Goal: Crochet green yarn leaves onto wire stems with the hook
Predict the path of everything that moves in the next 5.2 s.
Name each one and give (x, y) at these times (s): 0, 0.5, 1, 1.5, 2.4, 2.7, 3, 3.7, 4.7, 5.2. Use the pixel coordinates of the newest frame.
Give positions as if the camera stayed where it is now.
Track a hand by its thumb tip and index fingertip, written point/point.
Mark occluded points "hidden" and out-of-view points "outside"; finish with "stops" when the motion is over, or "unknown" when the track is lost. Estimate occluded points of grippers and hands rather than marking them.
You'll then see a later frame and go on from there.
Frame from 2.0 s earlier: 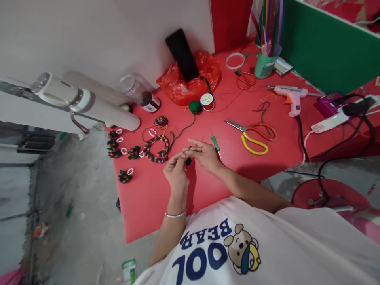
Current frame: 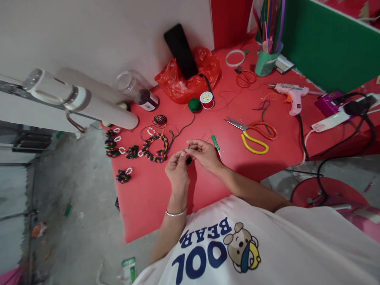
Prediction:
small green crocheted yarn piece: (189, 160) (187, 160) (187, 159) (186, 159) (186, 161) (189, 161) (187, 161) (184, 155) (182, 161) (178, 161)

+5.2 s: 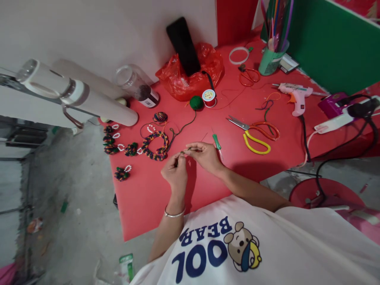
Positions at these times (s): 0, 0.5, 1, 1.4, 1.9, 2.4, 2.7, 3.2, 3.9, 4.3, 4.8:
small green crocheted yarn piece: (178, 160) (179, 159) (187, 162) (185, 160) (185, 156) (185, 157) (184, 157) (181, 157) (183, 158) (182, 153) (181, 155)
left hand: (181, 155)/(184, 153) (185, 155)/(183, 153) (183, 154)/(182, 157) (182, 154)/(185, 156) (182, 155)/(187, 155) (181, 154)/(185, 153) (180, 154)/(185, 153) (180, 153)/(184, 151) (189, 155)/(193, 156) (183, 153)/(188, 154) (178, 152)/(183, 153)
right hand: (184, 151)/(185, 146) (185, 151)/(184, 147) (184, 152)/(184, 147) (185, 151)/(184, 146) (182, 154)/(181, 143) (183, 153)/(181, 140) (184, 153)/(181, 141) (183, 152)/(183, 139) (184, 148)/(183, 143) (183, 150)/(180, 139) (182, 151)/(183, 142)

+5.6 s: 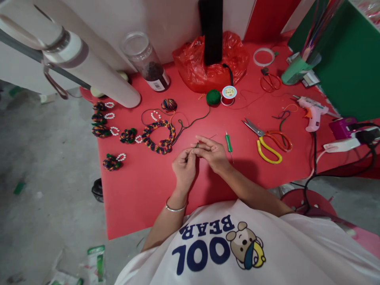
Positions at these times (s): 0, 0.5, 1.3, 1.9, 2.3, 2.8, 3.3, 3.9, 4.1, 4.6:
thin orange thread: hidden hidden hidden hidden hidden hidden hidden hidden (206, 136) (215, 133)
right hand: (193, 150)/(193, 136) (196, 146)/(199, 135) (197, 146)/(199, 137) (197, 146)/(201, 136) (198, 145)/(202, 135) (198, 145)/(202, 136) (198, 145)/(200, 137) (197, 144)/(197, 156) (196, 145)/(193, 143) (196, 146)/(201, 131)

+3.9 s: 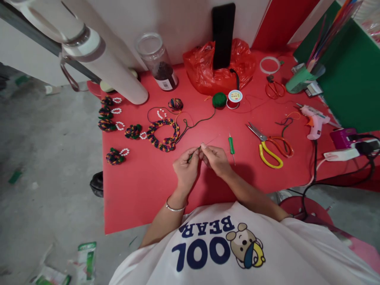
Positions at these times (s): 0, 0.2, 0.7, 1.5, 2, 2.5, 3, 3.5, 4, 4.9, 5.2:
thin orange thread: hidden (210, 137) (220, 135) (217, 137) (216, 137) (216, 135) (216, 133) (216, 134) (216, 134) (205, 143) (209, 142)
left hand: (197, 151)/(200, 149) (199, 151)/(202, 149) (202, 153)/(203, 151) (204, 155)/(205, 152) (204, 155)/(206, 151) (202, 152)/(204, 150) (204, 154)/(206, 151) (203, 153)/(205, 149) (201, 153)/(204, 152) (190, 146)/(190, 147) (190, 151)/(190, 154)
right hand: (202, 144)/(200, 156) (201, 145)/(198, 143) (201, 146)/(206, 131) (201, 147)/(210, 151) (203, 146)/(206, 146) (201, 148)/(205, 134) (200, 148)/(205, 139) (201, 146)/(208, 150) (200, 147)/(207, 154) (208, 141)/(211, 142) (213, 138)/(214, 142)

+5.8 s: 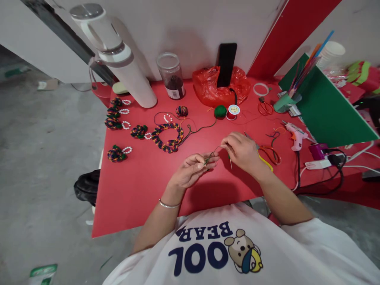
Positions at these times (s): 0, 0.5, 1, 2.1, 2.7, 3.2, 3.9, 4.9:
small green crocheted yarn piece: (206, 160) (208, 162) (210, 162) (209, 164) (209, 170) (210, 169) (208, 167) (210, 165)
left hand: (205, 165)/(203, 166) (207, 162)/(206, 164) (210, 161)/(209, 163) (210, 166)/(206, 161) (214, 164)/(209, 160) (218, 163)/(215, 166) stops
right hand: (221, 144)/(221, 148) (233, 137)/(233, 140) (215, 161)/(214, 165) (215, 160)/(210, 162) stops

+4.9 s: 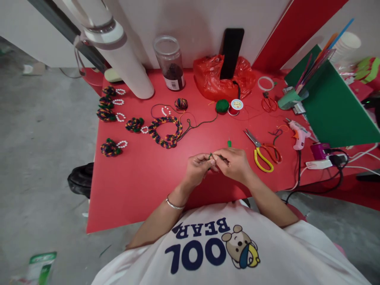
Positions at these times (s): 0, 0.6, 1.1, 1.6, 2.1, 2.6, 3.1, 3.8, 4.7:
thin orange thread: hidden (221, 148) (240, 137) stops
left hand: (217, 160)/(214, 162) (217, 159)/(213, 162) (217, 158)/(214, 161) (215, 158)/(214, 159) (215, 157)/(212, 160) (218, 159)/(215, 163) (215, 156)/(213, 160) (214, 160)/(211, 153) (211, 158)/(209, 161)
right hand: (215, 155)/(212, 158) (226, 147)/(222, 148) (215, 149)/(213, 145) (213, 152)/(213, 156) (219, 149)/(218, 152) (218, 142)/(220, 143) (223, 144)/(223, 146) (216, 156)/(216, 152) (222, 152)/(219, 150)

